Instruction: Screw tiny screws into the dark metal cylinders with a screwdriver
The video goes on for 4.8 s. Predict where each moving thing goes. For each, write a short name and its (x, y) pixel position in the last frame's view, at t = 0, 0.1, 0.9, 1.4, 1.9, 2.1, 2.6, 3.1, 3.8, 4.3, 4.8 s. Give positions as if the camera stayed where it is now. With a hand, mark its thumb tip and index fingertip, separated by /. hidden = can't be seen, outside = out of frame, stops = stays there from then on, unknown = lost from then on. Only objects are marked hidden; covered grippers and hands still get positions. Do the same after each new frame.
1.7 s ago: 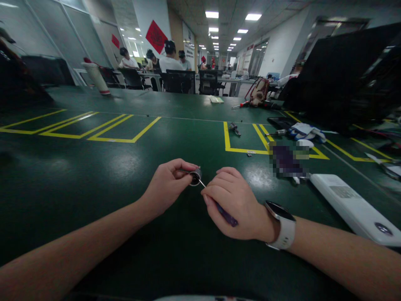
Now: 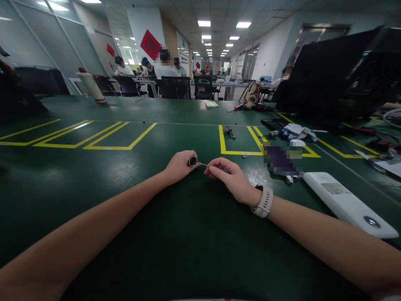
purple-handled screwdriver: (217, 168) (218, 170) (216, 170) (214, 169) (214, 170) (213, 169) (214, 169) (214, 170) (217, 166) (212, 179) (214, 169)
right hand: (210, 168)/(207, 169) (209, 170)/(206, 172) (213, 168)/(211, 169) (211, 169)/(208, 169) (210, 170)/(207, 170) (211, 170)/(207, 170) (210, 170)/(208, 170) (211, 169)/(207, 169) (216, 165)/(214, 167) (207, 181)/(202, 182) (212, 169)/(209, 169)

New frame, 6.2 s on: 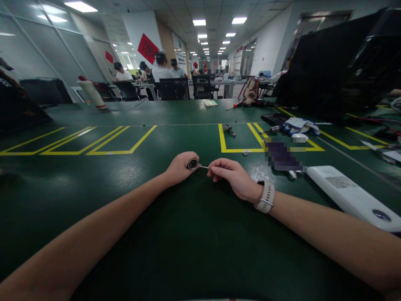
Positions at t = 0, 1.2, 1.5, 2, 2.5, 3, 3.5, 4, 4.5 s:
purple-handled screwdriver: (214, 169) (217, 169) (218, 169) (219, 172) (219, 170) (211, 179) (213, 169) stops
right hand: (211, 169)/(208, 169) (215, 167)/(215, 170) (216, 167)/(215, 171) (213, 171)/(212, 176) (213, 170)/(212, 174) (206, 181)/(201, 183) (210, 170)/(207, 171) stops

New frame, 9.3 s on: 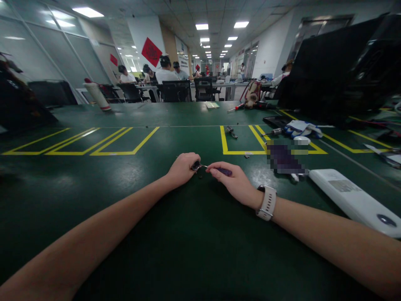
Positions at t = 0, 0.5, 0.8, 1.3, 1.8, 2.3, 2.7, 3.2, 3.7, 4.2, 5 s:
right hand: (211, 171)/(206, 170) (216, 165)/(209, 163) (212, 168)/(207, 168) (214, 164)/(208, 163) (212, 168)/(207, 169) (215, 163)/(209, 163) (213, 167)/(207, 168) (215, 164)/(210, 165) (217, 163)/(212, 166) (216, 163)/(212, 165) (212, 166)/(206, 167)

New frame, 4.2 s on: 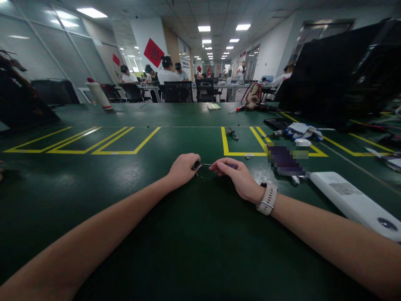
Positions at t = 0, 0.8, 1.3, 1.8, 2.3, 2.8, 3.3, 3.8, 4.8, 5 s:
dark metal cylinder: (195, 165) (195, 164) (195, 164) (195, 165) (197, 167) (197, 167) (196, 165) (197, 169) (181, 149) (176, 147)
purple-handled screwdriver: (220, 165) (218, 167) (217, 166) (219, 165) (220, 164) (218, 166) (221, 164) (221, 165) (208, 161) (196, 169)
left hand: (200, 165)/(198, 167) (198, 164)/(197, 167) (199, 165)/(197, 167) (200, 165)/(198, 167) (196, 167)/(198, 169) (197, 167)/(198, 169) (197, 165)/(198, 167) (198, 167)/(199, 170) (189, 148)/(183, 147) (184, 145)/(178, 145)
right hand: (217, 164)/(213, 166) (213, 167)/(208, 167) (215, 165)/(211, 167) (215, 165)/(211, 166) (214, 163)/(212, 166) (213, 164)/(210, 166) (219, 162)/(213, 165) (216, 162)/(214, 166) (202, 164)/(200, 162) (192, 174)/(188, 171)

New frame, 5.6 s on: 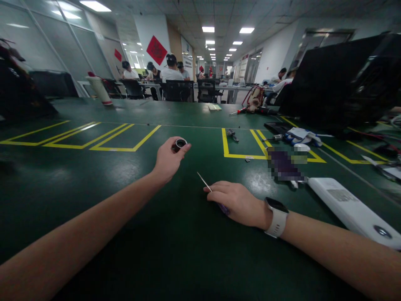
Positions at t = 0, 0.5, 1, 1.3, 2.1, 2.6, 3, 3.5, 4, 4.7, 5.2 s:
dark metal cylinder: (180, 145) (182, 163) (185, 165) (187, 166) (189, 169) (195, 175) (196, 177) (195, 179) (194, 177) (191, 173) (192, 174)
purple-handled screwdriver: (214, 196) (233, 177) (233, 181) (234, 180) (232, 179) (229, 184) (221, 198) (219, 207) (233, 188) (233, 182) (222, 202)
left hand: (189, 145)/(185, 144) (183, 164)/(185, 156) (187, 168)/(187, 158) (188, 169)/(189, 159) (191, 173)/(192, 161) (196, 179)/(198, 166) (200, 181)/(200, 168) (201, 178)/(201, 170) (200, 177)/(199, 169) (194, 174)/(195, 165) (195, 175)/(196, 165)
right hand: (217, 204)/(204, 205) (229, 162)/(233, 176) (223, 167)/(226, 184) (223, 168)/(227, 184) (215, 173)/(222, 190) (216, 186)/(212, 184) (212, 200)/(201, 193) (208, 207)/(199, 202) (218, 185)/(213, 193) (221, 174)/(222, 188) (211, 199)/(210, 201)

